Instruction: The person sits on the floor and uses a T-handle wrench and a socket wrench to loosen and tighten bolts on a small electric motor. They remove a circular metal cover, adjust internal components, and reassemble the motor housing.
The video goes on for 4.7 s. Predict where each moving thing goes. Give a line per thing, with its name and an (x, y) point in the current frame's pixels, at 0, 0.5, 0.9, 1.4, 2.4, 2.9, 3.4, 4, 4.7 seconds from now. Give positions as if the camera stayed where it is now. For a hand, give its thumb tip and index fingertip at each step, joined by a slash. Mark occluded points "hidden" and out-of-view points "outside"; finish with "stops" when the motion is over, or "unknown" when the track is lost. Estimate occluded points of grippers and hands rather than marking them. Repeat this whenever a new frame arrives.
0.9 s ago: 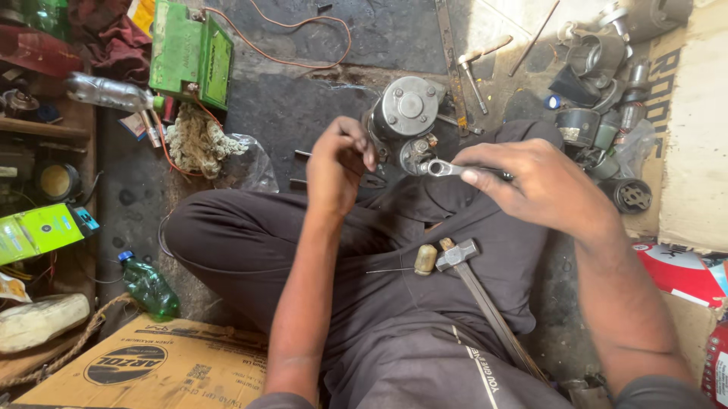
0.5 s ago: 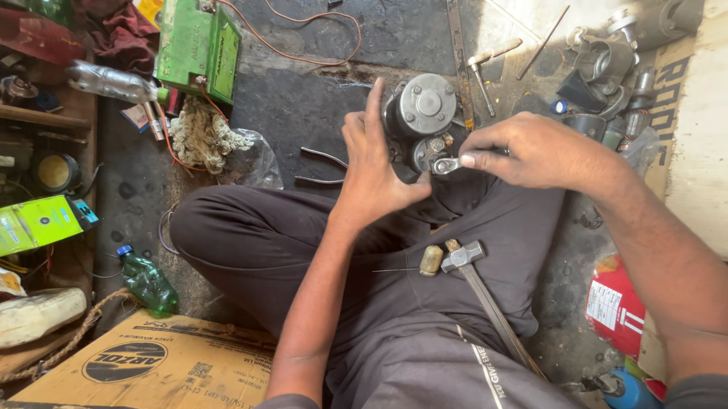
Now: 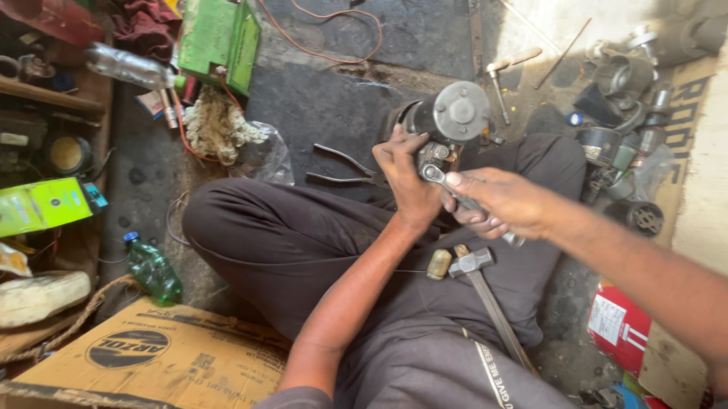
chrome ratchet socket wrench: (469, 203) (438, 206) (435, 202) (418, 203) (443, 198) (437, 204) (515, 181) (492, 206) (455, 157)
grey metal starter motor: (441, 125) (457, 121) (456, 117) (457, 118) stops
left hand: (456, 154)/(425, 133) (446, 155)/(434, 125) (442, 145)/(429, 117) (449, 147)/(431, 118) (446, 145)/(429, 119) (447, 146)/(431, 118) (441, 154)/(410, 103) (394, 150)/(406, 96) (411, 165)/(420, 135)
right hand: (453, 177)/(453, 209) (442, 167)/(431, 195) (438, 162)/(426, 185) (435, 166)/(414, 182) (445, 160)/(431, 181) (442, 164)/(428, 184) (488, 192)/(490, 192) (461, 195)/(465, 186) (429, 159)/(433, 159)

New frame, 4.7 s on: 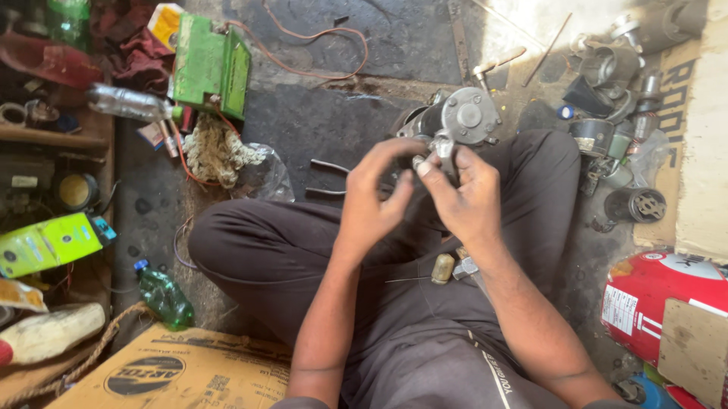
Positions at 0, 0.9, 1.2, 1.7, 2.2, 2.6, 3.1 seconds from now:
chrome ratchet socket wrench: (448, 162) (520, 256) (514, 296) (567, 135) (517, 73) (525, 77) (525, 77)
steel-headed hammer: (482, 290) (482, 290) (504, 307) (570, 167) (515, 93) (508, 89) (508, 89)
thin screwdriver with stubby yellowish handle: (440, 269) (440, 269) (440, 269) (440, 269) (440, 269) (428, 250) (341, 150)
left hand: (406, 174)/(413, 144) (428, 170)/(420, 150) (418, 166)/(412, 143) (409, 166)/(408, 143) (407, 258)/(409, 249) (405, 259)/(406, 253) (327, 156)/(318, 139)
right hand: (424, 165)/(428, 165) (498, 257)/(522, 253) (478, 292)/(496, 278) (537, 150)/(568, 130) (498, 76)/(511, 57) (529, 118)/(545, 102) (534, 207)/(555, 187)

